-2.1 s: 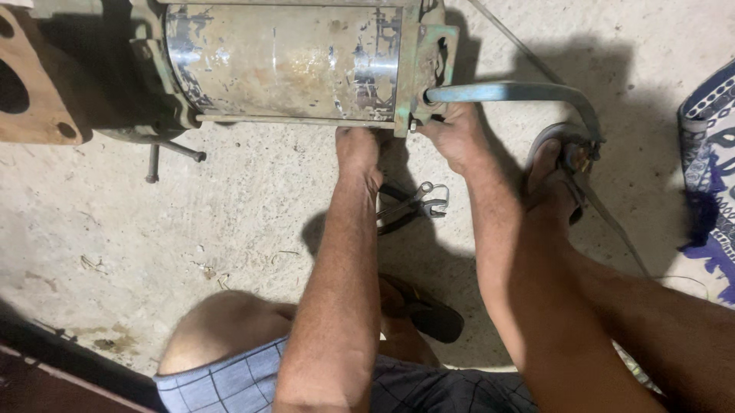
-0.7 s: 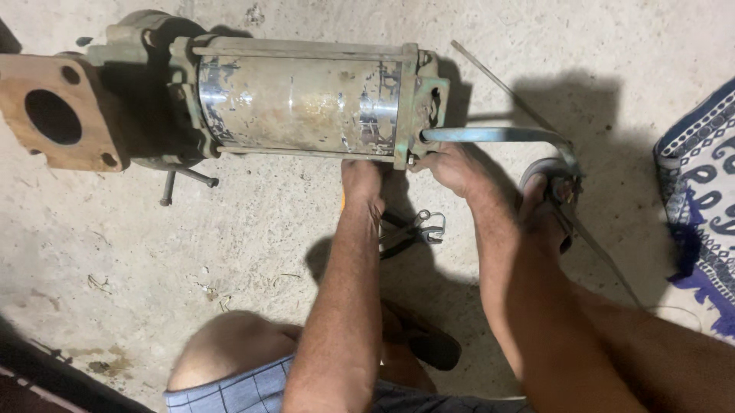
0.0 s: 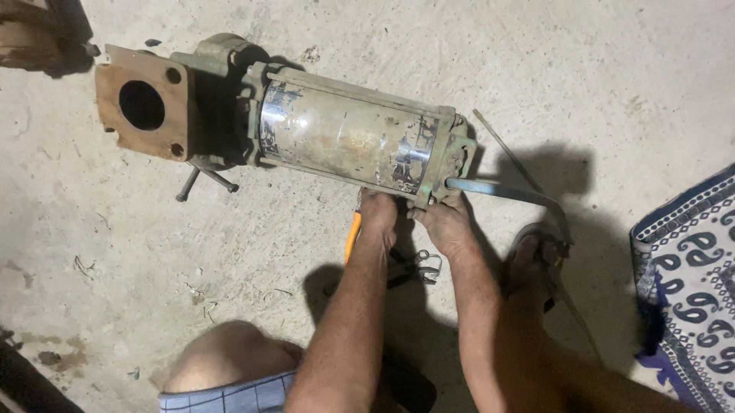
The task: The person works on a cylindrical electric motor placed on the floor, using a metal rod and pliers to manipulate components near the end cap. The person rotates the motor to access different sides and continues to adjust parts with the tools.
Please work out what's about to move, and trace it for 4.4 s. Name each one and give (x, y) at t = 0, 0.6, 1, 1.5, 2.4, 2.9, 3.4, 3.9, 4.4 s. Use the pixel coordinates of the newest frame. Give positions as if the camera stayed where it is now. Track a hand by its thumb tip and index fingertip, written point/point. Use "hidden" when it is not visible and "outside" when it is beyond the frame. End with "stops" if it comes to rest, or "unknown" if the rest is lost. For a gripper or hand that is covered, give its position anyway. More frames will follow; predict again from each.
left hand: (384, 181)/(386, 167) (393, 186)/(401, 173) (395, 181)/(403, 170) (398, 184)/(400, 167) stops
right hand: (421, 194)/(422, 173) (420, 192)/(426, 164) (420, 187)/(424, 167) (421, 191)/(422, 171) (421, 196)/(415, 187) (427, 198)/(418, 189) (432, 204)/(419, 185) (430, 202)/(423, 179) (422, 192)/(416, 187)

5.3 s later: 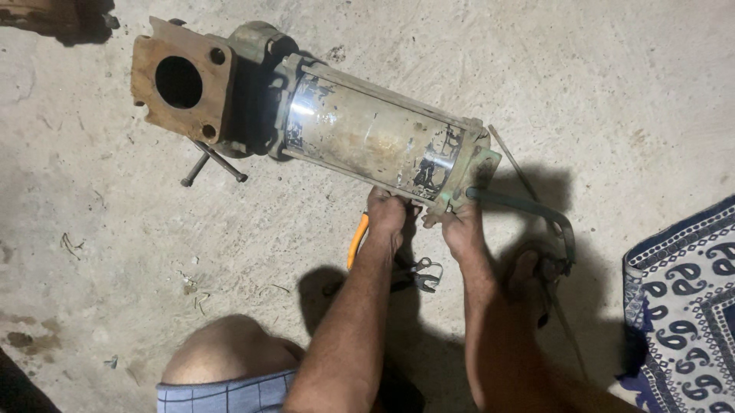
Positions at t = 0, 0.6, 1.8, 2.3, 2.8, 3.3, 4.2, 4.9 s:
long thin metal rod: (543, 235) (543, 235) (543, 235) (543, 235) (543, 235) (543, 235) (582, 142) (586, 121)
left hand: (408, 191)/(410, 178) (406, 190)/(407, 176) (406, 188)/(405, 181) (381, 204)/(366, 202) (368, 234)/(340, 219) (355, 193)/(352, 192) (466, 238)/(462, 232) (335, 181)/(335, 166)
right hand: (434, 207)/(428, 200) (434, 207)/(426, 204) (433, 222)/(434, 219) (416, 273)/(416, 258) (577, 221)/(591, 242) (547, 213)/(552, 204) (529, 146)/(547, 142) (535, 132)/(549, 132)

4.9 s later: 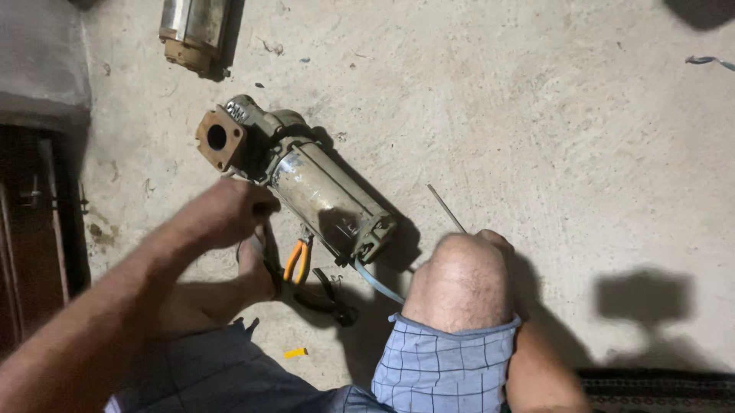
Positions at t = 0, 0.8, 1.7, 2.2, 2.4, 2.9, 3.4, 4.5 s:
cylindrical electric pump motor: (299, 178) (299, 178) (299, 189) (302, 191) (301, 194) (307, 209) stops
long thin metal rod: (482, 252) (487, 261) (469, 258) (414, 229) (394, 214) (365, 186) (355, 178) (355, 179)
left hand: (267, 221)/(277, 212) (265, 147)/(268, 148) (291, 126)/(299, 122) (302, 120)/(311, 117) (302, 126)/(310, 123) (317, 139)/(327, 145) (313, 152)/(324, 157) (314, 161)/(332, 162)
right hand: (462, 244)/(475, 250) (462, 251)/(476, 254) (459, 273)/(463, 276) (405, 228)/(404, 238) (386, 222)/(385, 232) (355, 191)/(358, 201) (334, 176)/(336, 184) (330, 173)/(330, 179)

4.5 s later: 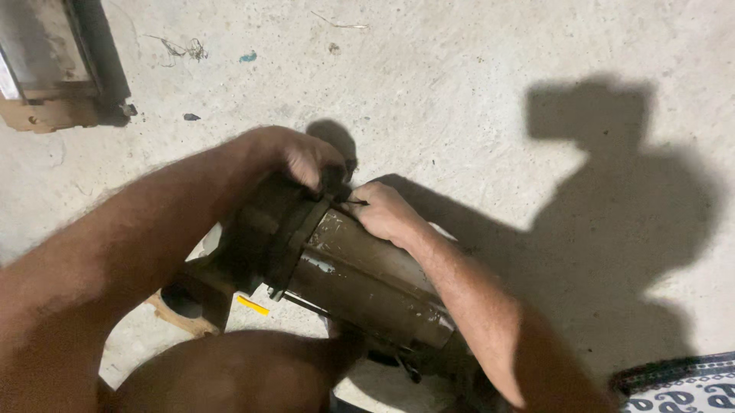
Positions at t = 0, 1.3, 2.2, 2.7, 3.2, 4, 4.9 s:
right hand: (346, 209)/(347, 214) (360, 209)/(358, 203) (353, 209)/(350, 200) (354, 212)/(353, 207) (479, 265)/(476, 264) (478, 271)/(465, 257) (474, 275)/(466, 270)

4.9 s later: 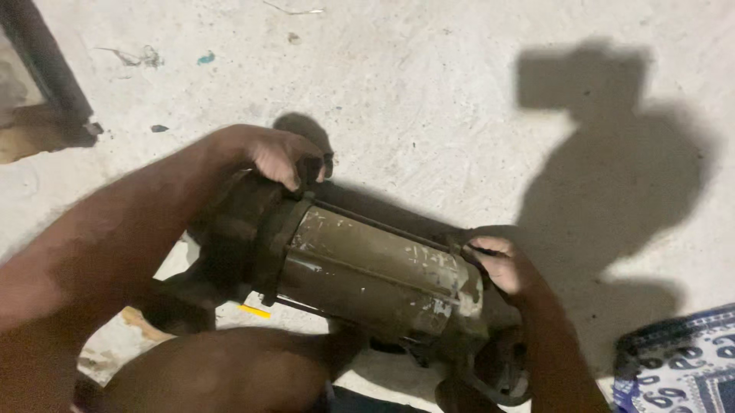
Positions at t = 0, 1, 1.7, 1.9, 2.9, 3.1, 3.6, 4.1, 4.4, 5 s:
left hand: (299, 193)/(324, 176) (294, 192)/(326, 172) (297, 191)/(330, 172) (296, 191)/(328, 175) (296, 195)/(328, 185) (296, 195)/(328, 186) (295, 194)/(331, 181) (300, 197)/(328, 180) (306, 188)/(332, 173) (312, 183)/(325, 180)
right hand: (471, 255)/(463, 251) (468, 247)/(458, 249) (474, 258)/(461, 248) (468, 259)/(462, 257) (475, 250)/(464, 248) (472, 252)/(465, 251) (477, 252)/(470, 242) (474, 249)/(466, 241) (478, 232)/(469, 211) (478, 242)/(467, 235)

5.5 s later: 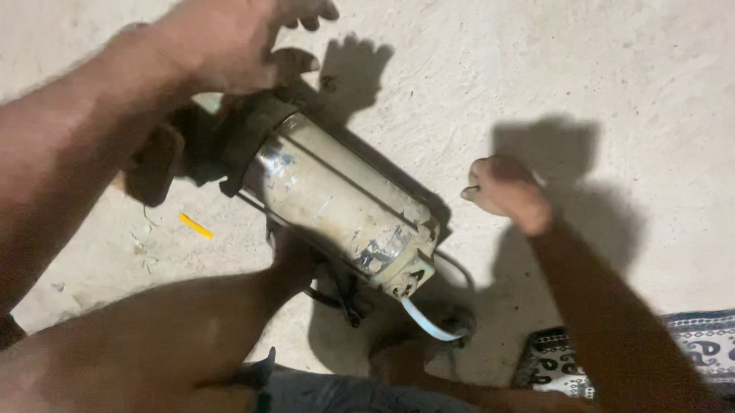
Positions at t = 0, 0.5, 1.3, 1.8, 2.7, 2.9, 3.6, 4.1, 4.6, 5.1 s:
black-handled pliers: (339, 298) (339, 298) (339, 298) (348, 314) (411, 301) (417, 297) (535, 228) (471, 261) (481, 262) (481, 267)
steel ring spanner: hidden (323, 267) (349, 292) (358, 289) (411, 307) (416, 308) (411, 298) (358, 293) (176, 218) hidden
left hand: (299, 68)/(307, 38) (301, 203)/(320, 192) (312, 295)/(310, 287) (336, 293)/(342, 283) (414, 314)/(409, 312) (412, 320)/(414, 309) (403, 316)/(402, 284) (349, 315)/(338, 315) (141, 255)/(169, 209) (140, 167)/(129, 150)
right hand: (465, 195)/(479, 193) (508, 191)/(531, 175) (530, 204)/(559, 186) (489, 224)/(496, 212) (421, 327)/(410, 314) (417, 324)/(406, 310) (524, 258)/(521, 259) (476, 286)/(476, 256) (482, 281)/(484, 259) (480, 287)/(486, 259)

